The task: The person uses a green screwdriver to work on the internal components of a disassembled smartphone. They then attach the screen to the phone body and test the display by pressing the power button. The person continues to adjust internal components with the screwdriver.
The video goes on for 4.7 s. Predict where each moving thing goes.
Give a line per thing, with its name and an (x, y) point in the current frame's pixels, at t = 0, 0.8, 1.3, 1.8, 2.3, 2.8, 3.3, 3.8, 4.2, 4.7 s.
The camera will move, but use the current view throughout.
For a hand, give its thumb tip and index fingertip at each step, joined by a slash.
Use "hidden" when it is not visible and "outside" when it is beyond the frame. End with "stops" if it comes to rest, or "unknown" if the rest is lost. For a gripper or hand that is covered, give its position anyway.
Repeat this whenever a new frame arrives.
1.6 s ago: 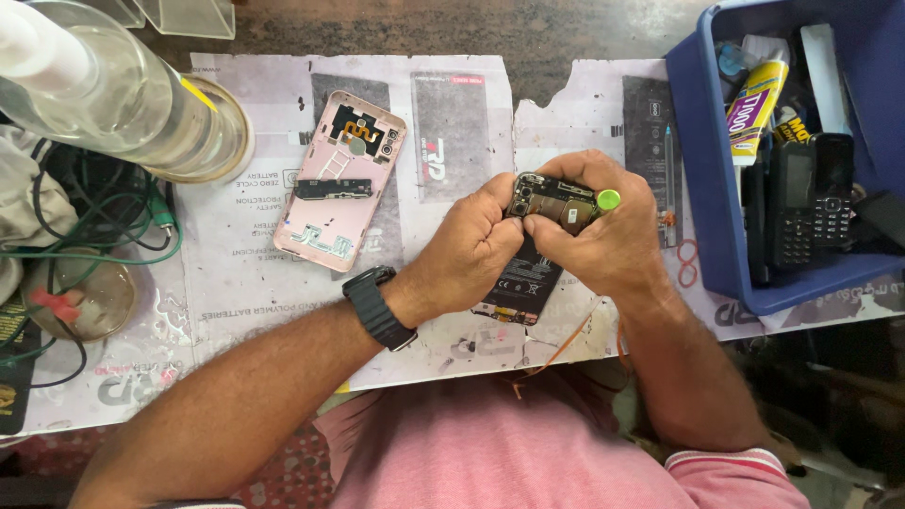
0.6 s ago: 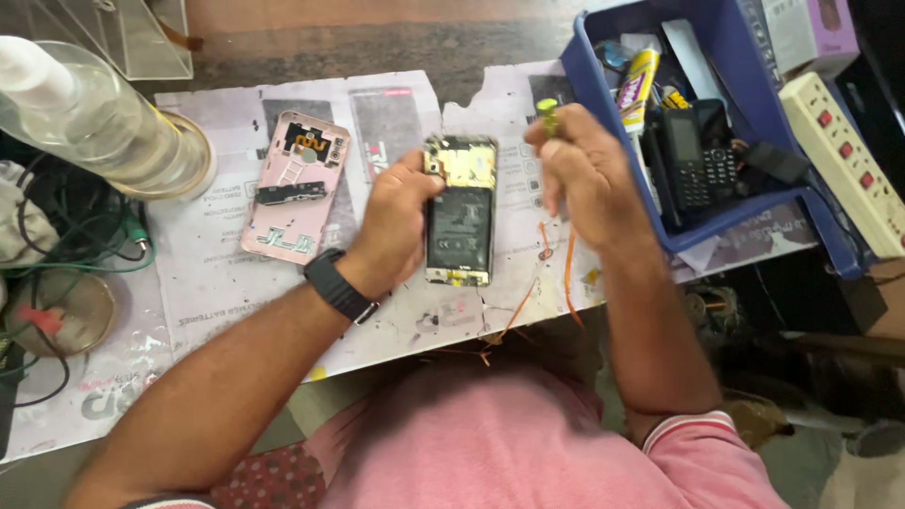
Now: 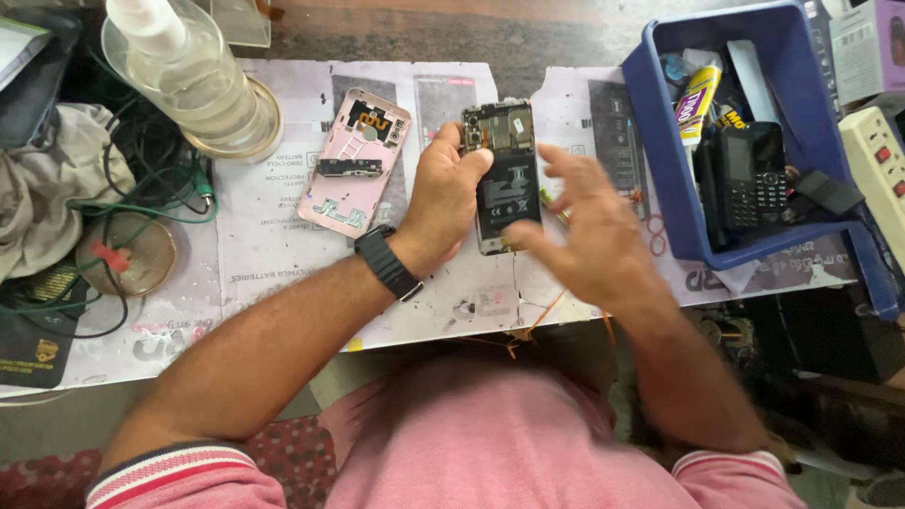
black smartphone with exposed internals: (503, 177) (512, 168) (514, 180) (516, 182) (517, 185) (519, 188) (521, 194) stops
left hand: (486, 153)/(495, 137) (520, 177)/(511, 128) (523, 189)/(511, 137) (534, 206)/(513, 136) (531, 207)/(513, 137) (535, 214)/(512, 142) (538, 220)/(523, 150) (538, 217)/(524, 154) (538, 218)/(523, 152) (534, 220)/(516, 147)
right hand: (522, 228)/(547, 148) (515, 202)/(517, 141) (537, 168)/(533, 169) (529, 178)/(537, 176) (539, 181)/(537, 179) (550, 185)/(552, 175) (544, 190)/(545, 173) (548, 182)/(544, 168) (551, 181)/(550, 171) (549, 195)/(545, 181)

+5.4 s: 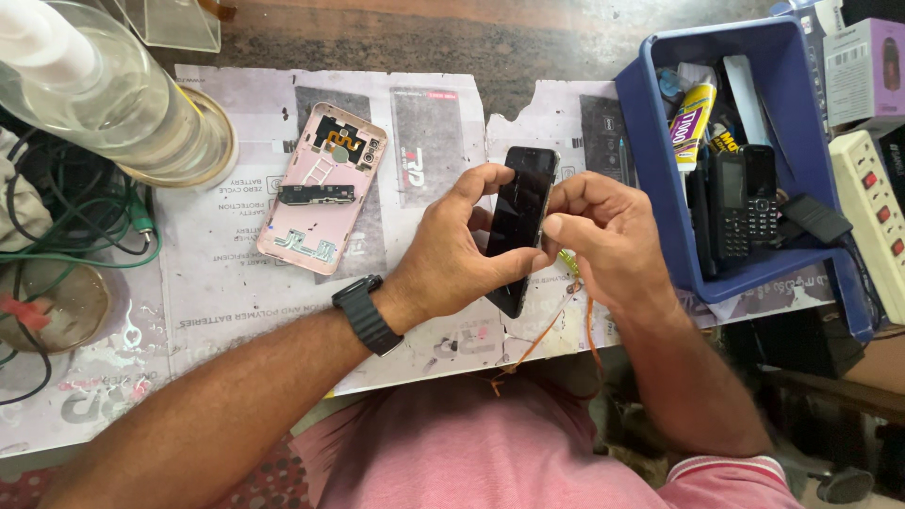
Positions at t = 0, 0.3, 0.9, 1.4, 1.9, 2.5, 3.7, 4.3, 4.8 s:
black smartphone with exposed internals: (519, 230) (519, 231) (516, 229) (517, 226) (517, 227) (519, 230) (522, 226) (537, 209) (591, 168)
left hand: (538, 262)/(508, 173) (539, 262)/(509, 173) (540, 261)/(507, 173) (545, 261)/(497, 168) (544, 263)/(493, 173) (547, 262)/(485, 173) (544, 259)/(482, 176) (509, 226)/(494, 161) (503, 232)/(535, 196)
right hand: (555, 223)/(547, 208) (551, 226)/(546, 207) (549, 224)/(542, 205) (549, 226)/(544, 207) (549, 224)/(544, 210) (553, 222)/(547, 207) (558, 217)/(550, 206) (579, 202)/(572, 195) (635, 175)/(636, 158)

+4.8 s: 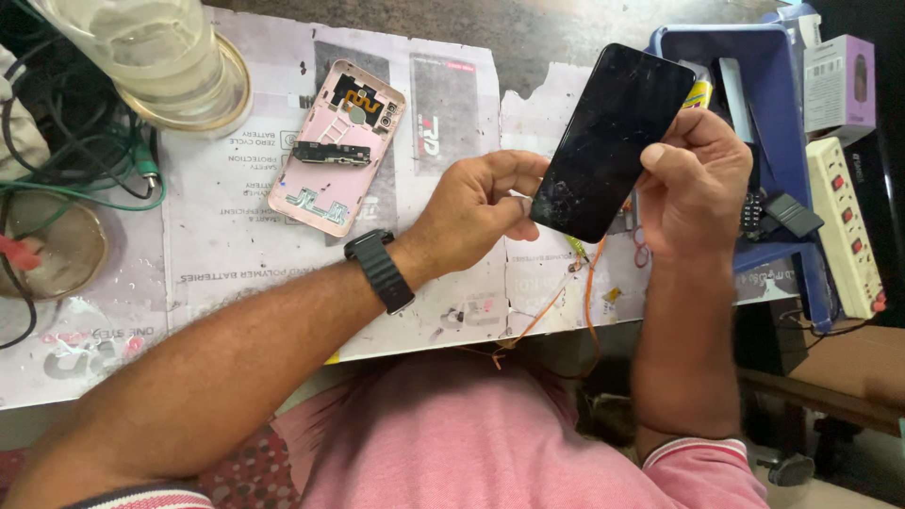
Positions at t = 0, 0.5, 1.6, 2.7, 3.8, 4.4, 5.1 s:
black smartphone with exposed internals: (612, 143) (610, 147) (523, 180) stops
left hand: (520, 203)/(554, 169) (516, 209)/(550, 174) (519, 149)/(532, 140) (518, 150)/(531, 141) (512, 159)/(512, 151) (514, 158)/(506, 145) (507, 203)/(514, 146)
right hand: (654, 152)/(656, 136) (649, 160)/(656, 141) (573, 180)/(560, 166) (567, 182)/(557, 167) (563, 177)/(554, 165) (564, 172)/(556, 169) (570, 170)/(564, 168)

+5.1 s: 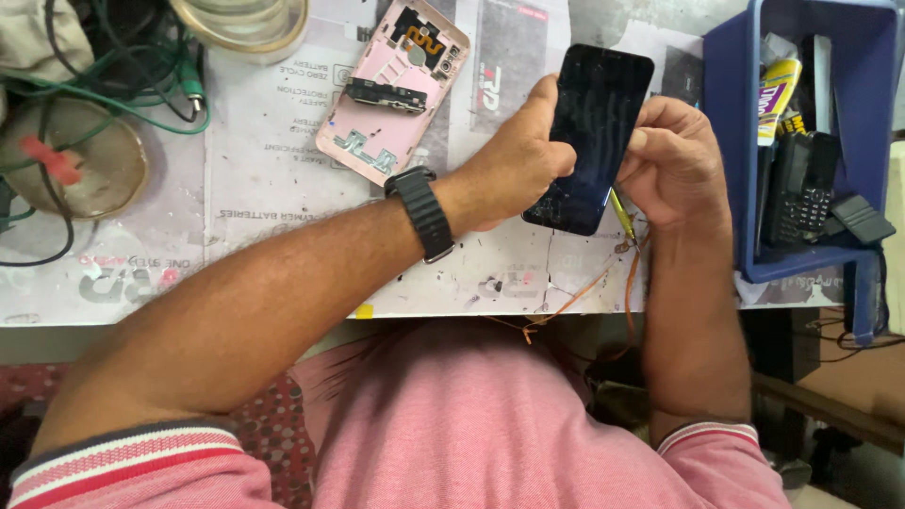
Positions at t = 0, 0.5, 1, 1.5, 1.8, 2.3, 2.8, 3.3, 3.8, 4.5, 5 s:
black smartphone with exposed internals: (588, 140) (589, 140) (586, 134) (585, 130) (596, 121) (638, 97) (635, 89) (635, 93) (634, 97) (635, 105) (633, 105)
left hand: (568, 163)/(583, 102) (566, 161)/(580, 85) (562, 158)/(571, 55) (563, 155)/(586, 46) (571, 149)/(578, 16) (560, 160)/(617, 103) (551, 153)/(614, 85) (555, 154)/(622, 86) (555, 156)/(624, 85) (553, 166)/(631, 87) (555, 165)/(632, 87)
right hand: (640, 136)/(634, 133) (636, 137)/(632, 133) (634, 134)/(632, 128) (636, 128)/(629, 116) (633, 127)/(628, 106) (674, 108)/(673, 85) (694, 107)/(679, 75) (691, 106)/(680, 86) (687, 104)/(680, 88) stops

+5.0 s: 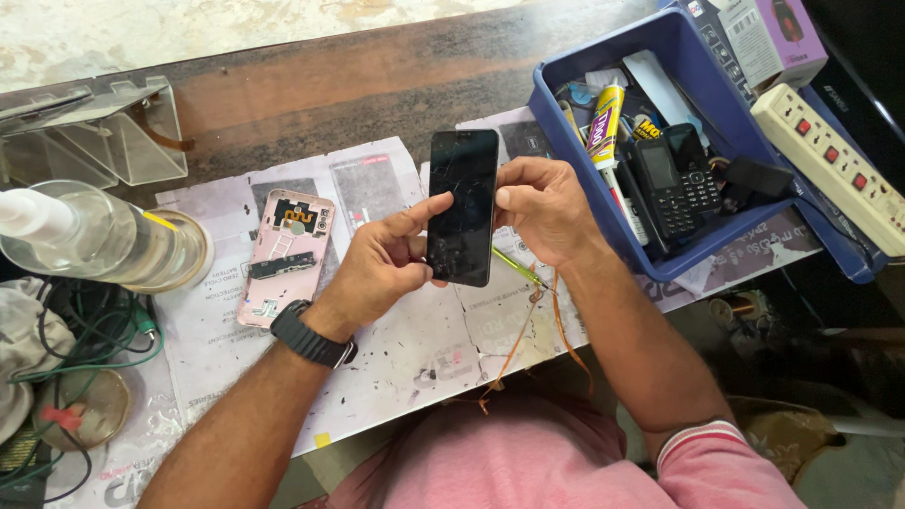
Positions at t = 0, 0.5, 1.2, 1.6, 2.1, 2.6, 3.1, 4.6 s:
black smartphone with exposed internals: (461, 208) (459, 207) (457, 212) (456, 216) (456, 220) (454, 223) (456, 227) (456, 235)
left hand: (425, 275)/(451, 198) (425, 278)/(449, 199) (437, 265)/(448, 203) (437, 268)/(450, 207) (439, 271)/(452, 208) (437, 279)/(455, 214) (434, 283)/(455, 215) (422, 313)/(468, 226)
right hand: (504, 193)/(493, 184) (503, 190)/(492, 183) (501, 194)/(491, 187) (499, 199)/(488, 191) (497, 202)/(486, 194) (495, 209)/(483, 154) (493, 214)/(477, 165) (494, 224)/(479, 175)

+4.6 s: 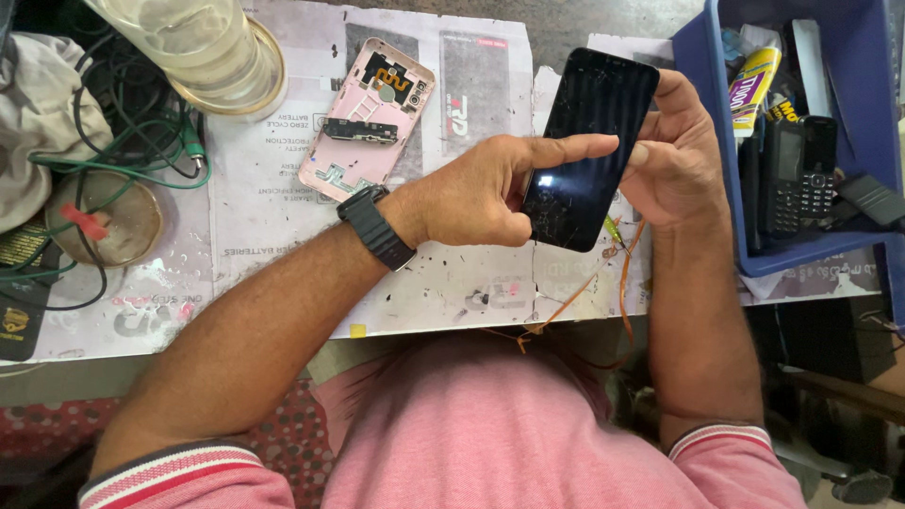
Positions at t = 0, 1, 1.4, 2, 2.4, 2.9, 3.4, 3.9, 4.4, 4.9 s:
black smartphone with exposed internals: (588, 150) (588, 150) (588, 151) (588, 153) (588, 152) (589, 153) (588, 155) (586, 156) (581, 119) (544, 134)
left hand: (520, 228)/(615, 143) (515, 229)/(613, 148) (513, 227)/(610, 150) (513, 230)/(613, 151) (511, 228)/(614, 153) (508, 225)/(611, 153) (510, 225)/(611, 155) (505, 226)/(605, 159) (568, 186)/(571, 54) (524, 115)/(588, 100)
right hand: (633, 151)/(642, 84) (634, 153)/(647, 82) (632, 154)/(647, 83) (634, 158)/(645, 88) (633, 158)/(648, 87) (633, 159)/(647, 89) (636, 160)/(644, 91) (657, 161)/(642, 87) (609, 129)/(622, 66) (601, 185)/(617, 143)

